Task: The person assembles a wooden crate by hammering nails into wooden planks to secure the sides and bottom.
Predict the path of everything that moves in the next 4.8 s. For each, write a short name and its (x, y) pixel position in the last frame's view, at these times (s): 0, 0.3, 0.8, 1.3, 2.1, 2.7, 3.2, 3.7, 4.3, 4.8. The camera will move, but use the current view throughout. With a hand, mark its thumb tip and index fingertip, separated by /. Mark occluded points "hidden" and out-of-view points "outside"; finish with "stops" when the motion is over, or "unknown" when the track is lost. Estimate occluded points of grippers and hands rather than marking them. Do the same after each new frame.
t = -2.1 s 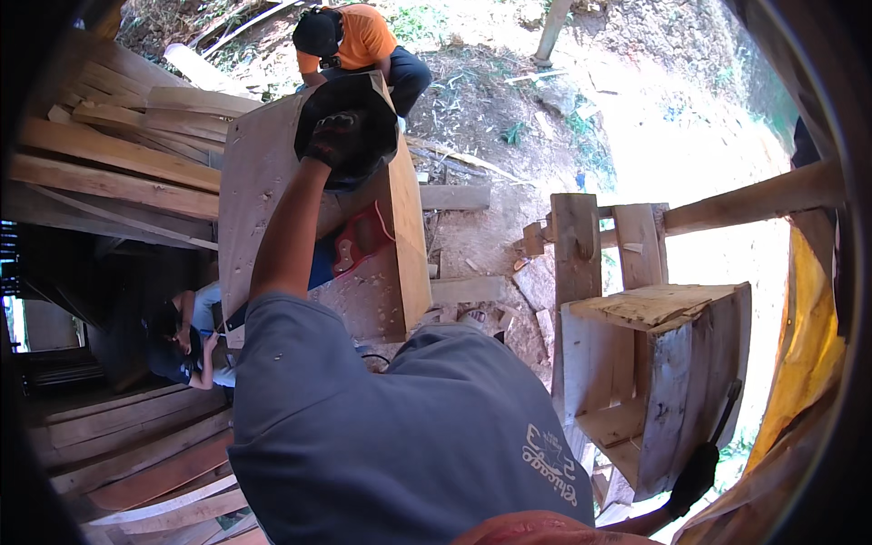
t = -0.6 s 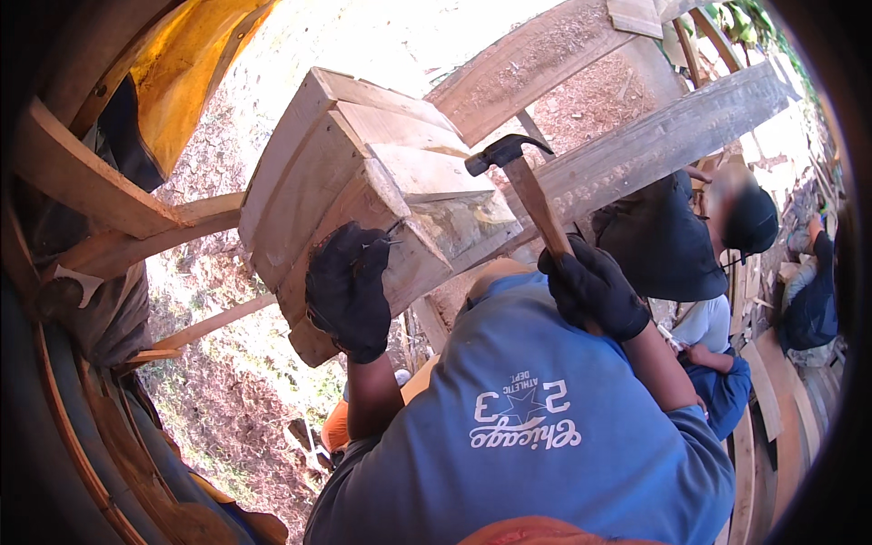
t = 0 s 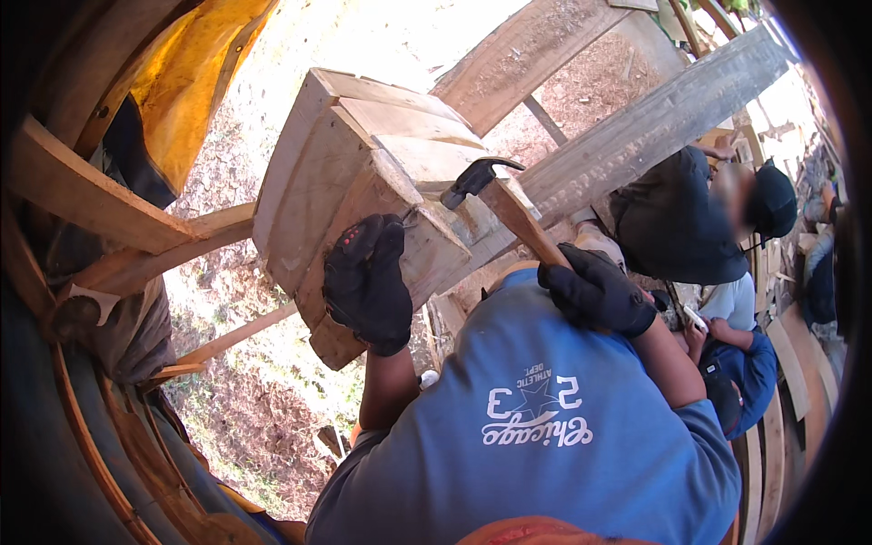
claw hammer with wooden handle: (515, 218) (517, 218) (496, 148) (473, 154) (482, 153) (490, 161) (555, 145) (560, 178) (560, 182) (553, 195)
wooden plank crate: (375, 204) (375, 204) (375, 204) (377, 212) (375, 213) (384, 220) (377, 207) stops
metal nail: (410, 214) (411, 210) hidden hidden hidden hidden (272, 312) hidden hidden hidden
left hand: (391, 233)/(373, 224) (390, 229)/(377, 220) (265, 337)/(256, 335) (293, 337)/(307, 318) (290, 326)/(303, 310) (293, 331)/(304, 316) (254, 308)/(242, 295) (415, 212)/(405, 191) (415, 214)/(405, 198) (411, 217)/(407, 205)
right hand: (552, 274)/(550, 283) (549, 281)/(551, 283) (471, 252)/(504, 222) (458, 270)/(487, 234) (462, 270)/(489, 235) (480, 277)/(500, 237) (536, 225)/(547, 214) (536, 271)/(552, 264) (531, 269)/(549, 264) (523, 278)/(539, 268)

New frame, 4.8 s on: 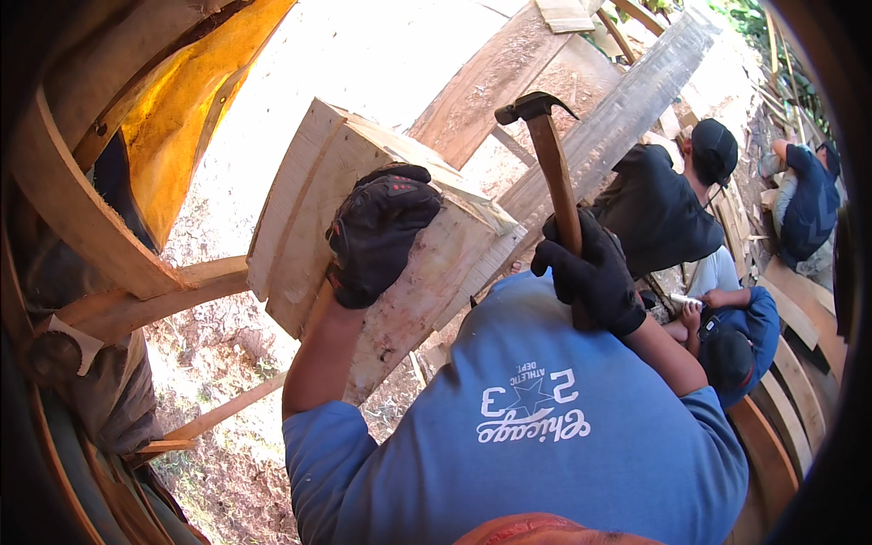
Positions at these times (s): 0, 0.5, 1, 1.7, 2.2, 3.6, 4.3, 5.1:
claw hammer with wooden handle: (553, 170) (565, 178) (559, 158) (502, 184) (499, 222) (502, 189) (509, 185) (521, 176)
left hand: (431, 213)/(431, 197) (431, 213)/(430, 197) (439, 209)/(439, 196) (446, 196)/(446, 176) (438, 184)/(440, 163) (444, 189)/(448, 178) (444, 182)/(451, 168) (453, 192)/(449, 169)
right hand: (544, 247)/(553, 241) (551, 253)/(560, 250) (582, 243)/(586, 219) (602, 267)/(584, 224) (588, 277)/(574, 232) (602, 257)/(594, 226) (613, 260)/(595, 232) (610, 277)/(600, 243)

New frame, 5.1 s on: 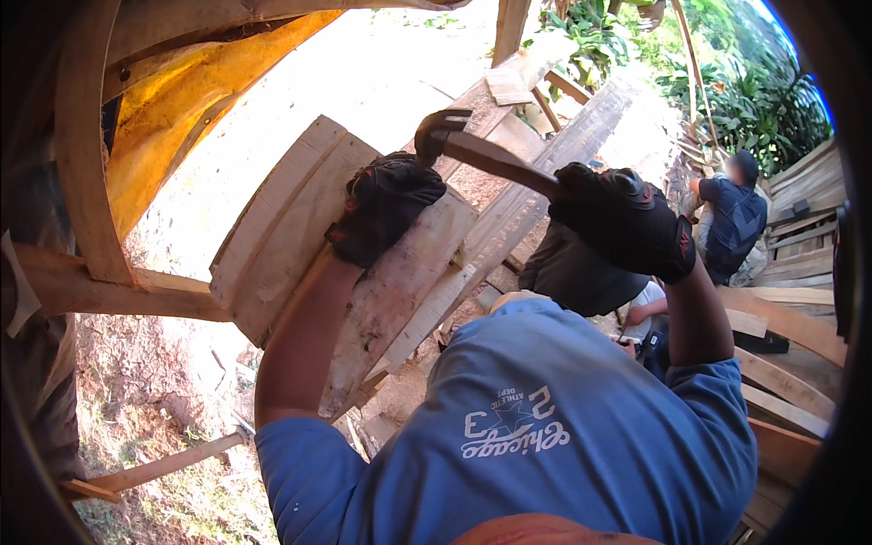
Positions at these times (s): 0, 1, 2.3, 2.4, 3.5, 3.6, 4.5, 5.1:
claw hammer with wooden handle: (497, 161) (577, 93) (504, 181) (514, 165) (512, 199) (538, 139) (580, 99) (572, 160)
left hand: (436, 191)/(432, 176) (449, 227)/(419, 152) unknown
right hand: (569, 230)/(558, 201) (576, 215)/(573, 202) (557, 259)/(549, 240) (563, 252)/(555, 234) (559, 256)/(563, 235) (568, 235)/(575, 222) (590, 228)/(593, 206) (573, 241)/(579, 240)

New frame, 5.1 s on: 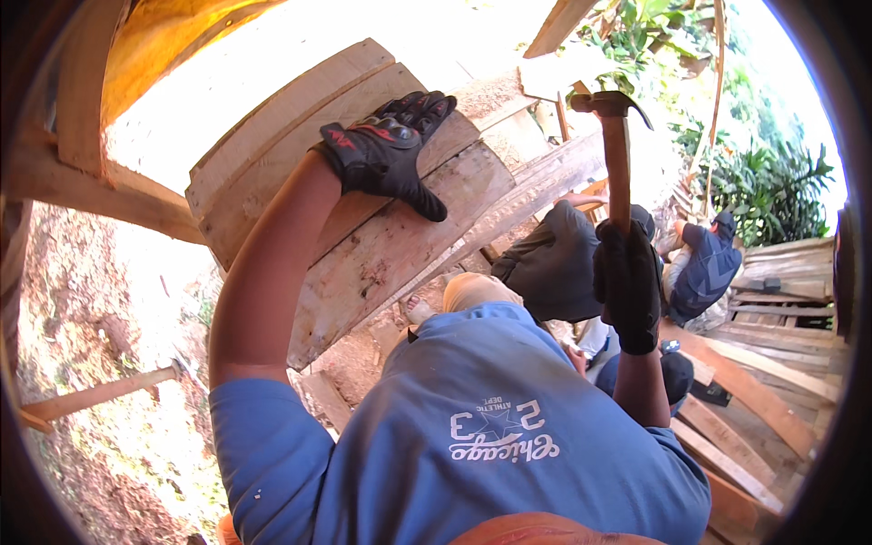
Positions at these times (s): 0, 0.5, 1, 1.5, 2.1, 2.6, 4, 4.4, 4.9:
claw hammer with wooden handle: (617, 163) (538, 191) (481, 145) (437, 111) (449, 127) (452, 121) (284, 129) (295, 124) (304, 112)
wooden plank crate: (347, 198) (347, 198) (353, 197) (343, 188) (324, 201) (323, 202) (343, 202) stops
left hand: (440, 212)/(438, 98) (497, 297)/(494, 265) (450, 201)/(440, 206) (490, 225)/(468, 207) (501, 223)/(485, 195) (498, 213)/(468, 181) outside outside outside
right hand: (598, 238)/(600, 238) (545, 228)/(545, 243) (501, 193)/(492, 198) (456, 154)/(441, 157) (462, 171)/(456, 173) (466, 175)/(459, 163) (347, 123)/(333, 111) (356, 118)/(344, 100) (366, 109)/(355, 92)

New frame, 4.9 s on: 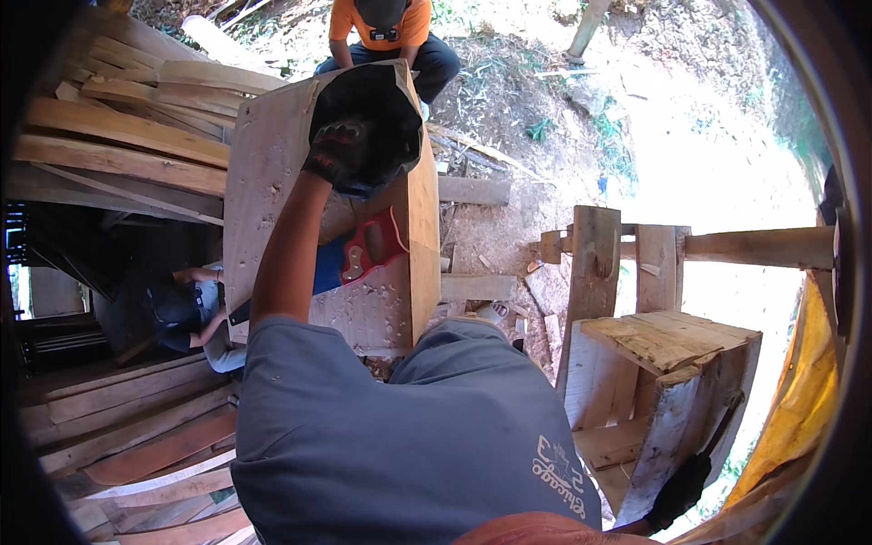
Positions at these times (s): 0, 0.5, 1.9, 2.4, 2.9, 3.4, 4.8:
claw hammer with wooden handle: (721, 426) (717, 431) (656, 538) (637, 540) (647, 525) (619, 504) (625, 495)
left hand: (383, 128)/(382, 117) (374, 141)/(374, 128) (626, 518)/(639, 526) (605, 526)/(614, 528) (615, 523)/(625, 522) (663, 497)/(672, 501) (652, 514)/(665, 511)
right hand: (694, 464)/(703, 460) (694, 463)/(701, 458) (625, 536)/(627, 531) (610, 539)/(613, 540) (611, 538)/(616, 534) (600, 510)/(593, 508) (603, 496)/(599, 497)

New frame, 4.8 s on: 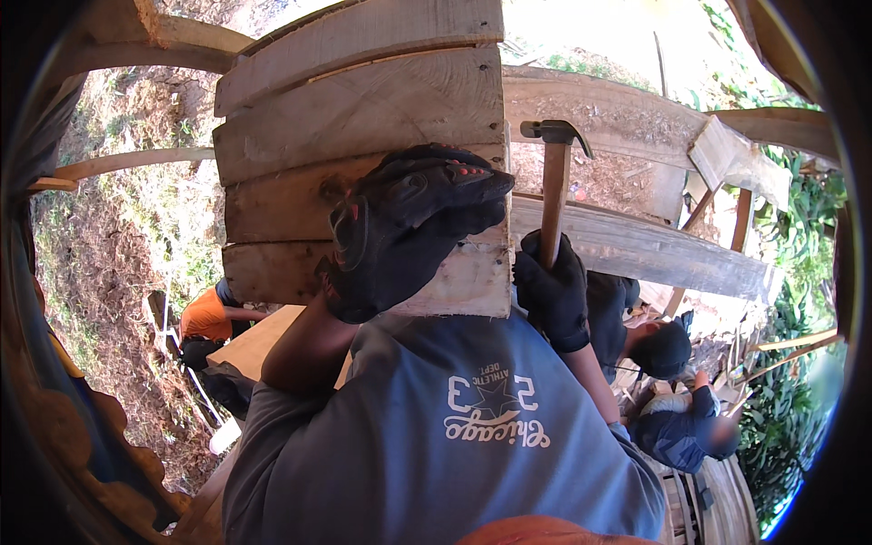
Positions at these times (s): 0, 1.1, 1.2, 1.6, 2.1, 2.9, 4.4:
claw hammer with wooden handle: (555, 191) (557, 199) (559, 198) (641, 173) (645, 150) (640, 190) (637, 216)
left hand: (490, 223)/(498, 176) (490, 220)/(501, 191) (494, 221)/(506, 190) (459, 183)/(505, 168) (502, 201)/(516, 194) (502, 199)/(517, 193) (448, 307)/(425, 197)
right hand: (517, 257)/(529, 255) (522, 262)/(530, 265) (532, 256)/(534, 261) (622, 255)/(630, 217) (706, 288)/(708, 211) (714, 292)/(725, 211) (690, 318)/(702, 260)

